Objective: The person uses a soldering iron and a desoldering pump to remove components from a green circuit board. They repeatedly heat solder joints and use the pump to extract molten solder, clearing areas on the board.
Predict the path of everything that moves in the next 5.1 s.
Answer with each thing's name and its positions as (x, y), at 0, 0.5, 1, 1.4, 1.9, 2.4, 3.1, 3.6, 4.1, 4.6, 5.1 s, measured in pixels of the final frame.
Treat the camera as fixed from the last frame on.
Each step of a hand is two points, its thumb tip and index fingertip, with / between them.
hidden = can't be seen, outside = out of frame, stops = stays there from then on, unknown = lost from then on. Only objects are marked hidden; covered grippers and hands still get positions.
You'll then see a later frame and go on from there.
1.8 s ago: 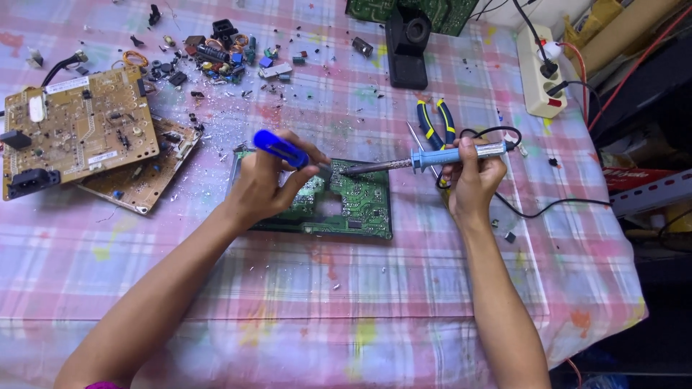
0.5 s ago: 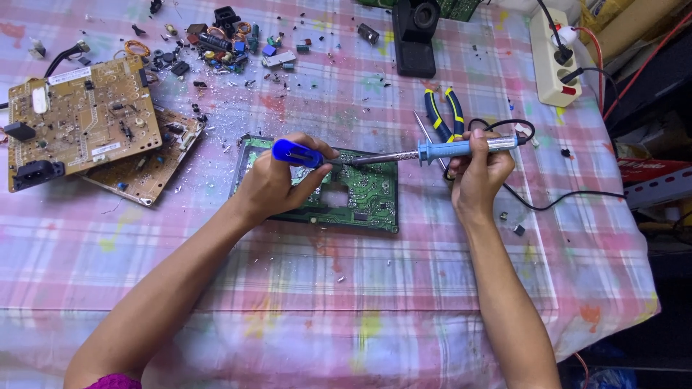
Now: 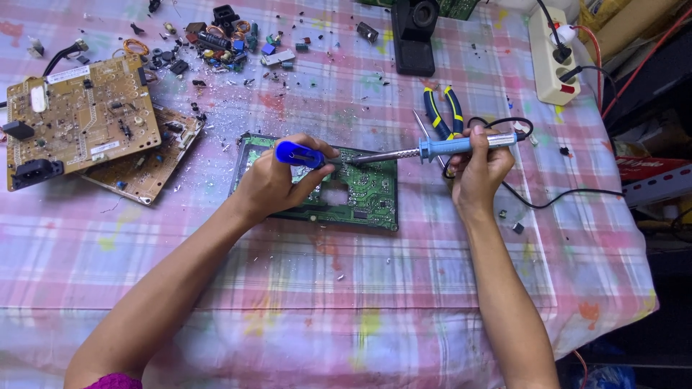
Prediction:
dark blue desoldering tool: (304, 157) (304, 157) (299, 151) (308, 174) (305, 177) (321, 175) (300, 149) (292, 143) (307, 145) (287, 138) (287, 136)
green circuit board with cutouts: (319, 186) (319, 186) (319, 186) (319, 186) (319, 186) (318, 170) stops
left hand: (333, 166)/(316, 148) (333, 166)/(314, 147) (324, 161)/(309, 143) (338, 185)/(326, 165) (337, 189)/(322, 170) (344, 184)/(333, 164) (324, 162)/(310, 142) (321, 155)/(309, 137) (326, 164)/(314, 144) (318, 147)/(303, 131) (315, 147)/(302, 131)
right hand: (479, 125)/(470, 136) (479, 123)/(468, 134) (496, 123)/(485, 134) (490, 121)/(477, 132) (499, 124)/(483, 135) (489, 122)/(477, 130) (474, 125)/(462, 133) (478, 124)/(466, 132) (475, 123)/(466, 132) (476, 124)/(467, 131) (485, 123)/(474, 128)

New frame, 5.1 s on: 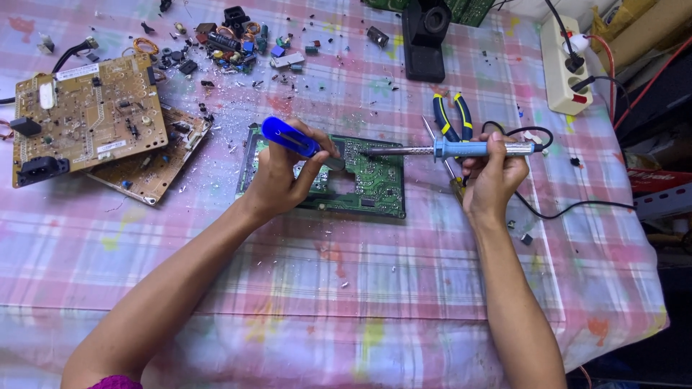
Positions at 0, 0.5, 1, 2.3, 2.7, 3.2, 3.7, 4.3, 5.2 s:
light blue soldering iron: (452, 150) (461, 151) (465, 156) stops
dark blue desoldering tool: (296, 140) (294, 140) (289, 142) (312, 155) (310, 154) (311, 156) (312, 160) (312, 162) (274, 129)
left hand: (324, 152)/(311, 135) (323, 151)/(310, 135) (320, 151)/(304, 133) (338, 168)/(329, 148) (338, 167)/(328, 147) (339, 167)/(328, 149) (340, 169)/(328, 151) (342, 170)/(328, 153) (304, 127)/(287, 109)
right hand: (497, 132)/(486, 137) (506, 132)/(494, 139) (509, 133)/(498, 143) (519, 132)/(506, 143) stops

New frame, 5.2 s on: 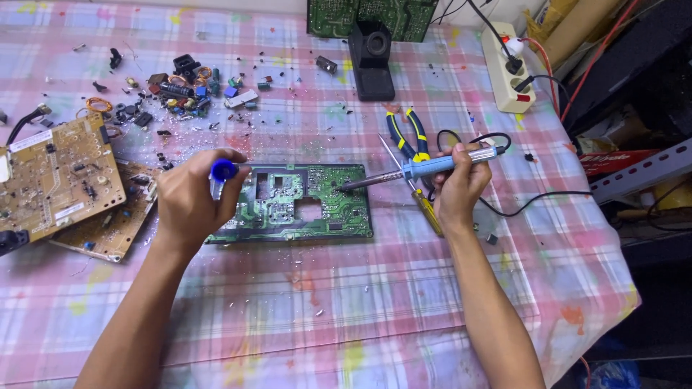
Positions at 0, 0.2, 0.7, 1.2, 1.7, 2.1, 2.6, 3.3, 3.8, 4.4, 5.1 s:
light blue soldering iron: (422, 169) (421, 169) (428, 158) (444, 154) (434, 209) (446, 175) (437, 195) (443, 149) stops
dark blue desoldering tool: (222, 176) (224, 150) (201, 134) (203, 147) (214, 179) (251, 155) (255, 168) (247, 150) (330, 182) (313, 170) (312, 169)
green circuit board with cutouts: (290, 203) (290, 203) (298, 200) (315, 187) (316, 186) (321, 184) (331, 186) (331, 174) stops
left hand: (252, 169)/(231, 156) (242, 154)/(222, 138) (228, 147)/(205, 132) (235, 152)/(211, 139) (261, 172)/(231, 156) (273, 161)/(258, 143) (285, 175)/(265, 158) (275, 153)/(256, 138) (357, 186)/(345, 171) (331, 173)/(316, 158) (334, 172)/(322, 157)
right hand: (460, 142)/(449, 154) (461, 143)/(450, 154) (466, 130)/(456, 140) (483, 132)/(474, 143) (440, 210)/(441, 208) (483, 161)/(467, 169) (464, 192)/(461, 193) (474, 131)/(462, 140) (480, 134)/(469, 142) stops

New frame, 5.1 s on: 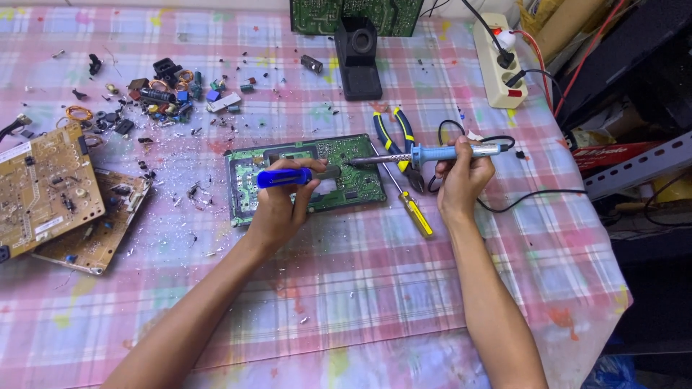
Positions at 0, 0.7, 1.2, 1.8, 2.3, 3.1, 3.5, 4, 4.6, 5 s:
light blue soldering iron: (429, 155) (435, 154) (442, 151) (439, 150) (438, 149) (417, 150) stops
right hand: (463, 136)/(454, 144) (472, 137)/(461, 144) (478, 137)/(467, 143) (475, 138)/(464, 144) (473, 136)/(462, 142) (448, 139)/(441, 143) (443, 139)/(436, 144) (449, 141)/(440, 147) (439, 143)/(432, 148) (444, 142)/(439, 149)

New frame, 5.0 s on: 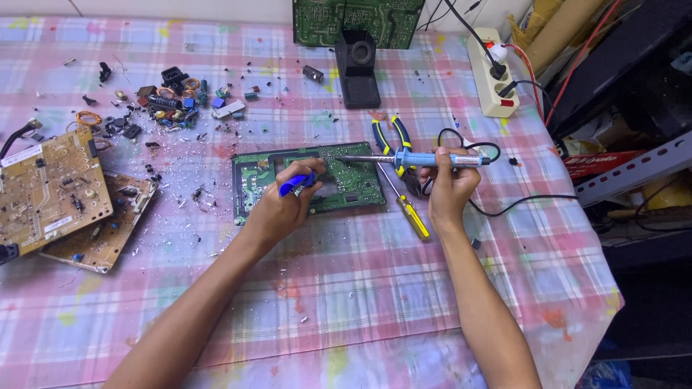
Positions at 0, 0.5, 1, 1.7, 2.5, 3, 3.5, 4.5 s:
light blue soldering iron: (413, 159) (403, 162) (402, 160) (404, 153) (405, 156) (399, 159) (392, 163) (385, 174)
dark blue desoldering tool: (298, 184) (300, 186) (299, 185) (293, 178) (277, 172) (261, 151) (267, 153) (274, 158)
left hand: (321, 183)/(310, 171) (322, 186)/(311, 175) (324, 187)/(312, 174) (319, 179)/(306, 167) (307, 171)/(292, 159) (285, 156)/(269, 146) (289, 160)/(274, 147) (295, 166)/(281, 151)
right hand: (440, 148)/(434, 154) (429, 149)/(424, 156) (425, 149)/(425, 156) (425, 140)/(422, 150) (429, 143)/(423, 152) (427, 147)/(418, 149) (417, 152)/(408, 154) (405, 170)/(396, 169)

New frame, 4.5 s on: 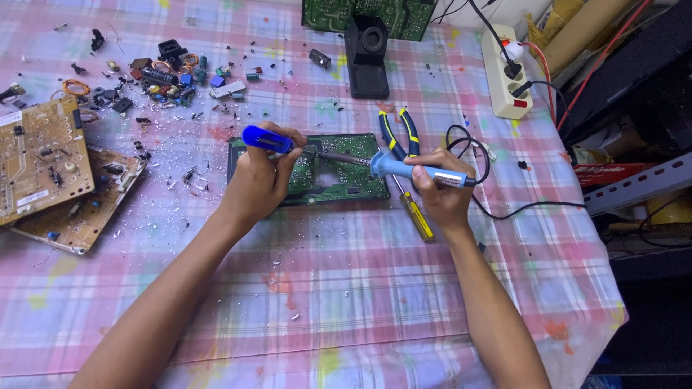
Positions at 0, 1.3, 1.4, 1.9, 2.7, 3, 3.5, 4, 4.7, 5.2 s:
light blue soldering iron: (394, 166) (362, 206) (360, 207) (394, 170) (397, 166) (393, 169) (393, 168) (393, 168) (387, 172) (386, 177)
dark blue desoldering tool: (274, 142) (243, 127) (239, 127) (249, 132) (255, 136) (256, 136) (253, 135) (255, 137) stops
left hand: (296, 151)/(282, 134) (270, 133)/(251, 117) (268, 131)/(249, 115) (277, 140)/(258, 123) (283, 144)/(265, 127) (283, 144)/(264, 127) (281, 144)/(262, 126) (283, 144)/(265, 127) stops
right hand: (415, 163)/(405, 162) (369, 220)/(365, 214) (366, 222)/(360, 215) (417, 162)/(405, 165) (423, 160)/(409, 159) (419, 161)/(407, 162) (419, 161)/(406, 162) (421, 160)/(407, 161) (408, 164)/(399, 164) (404, 174)/(396, 173)

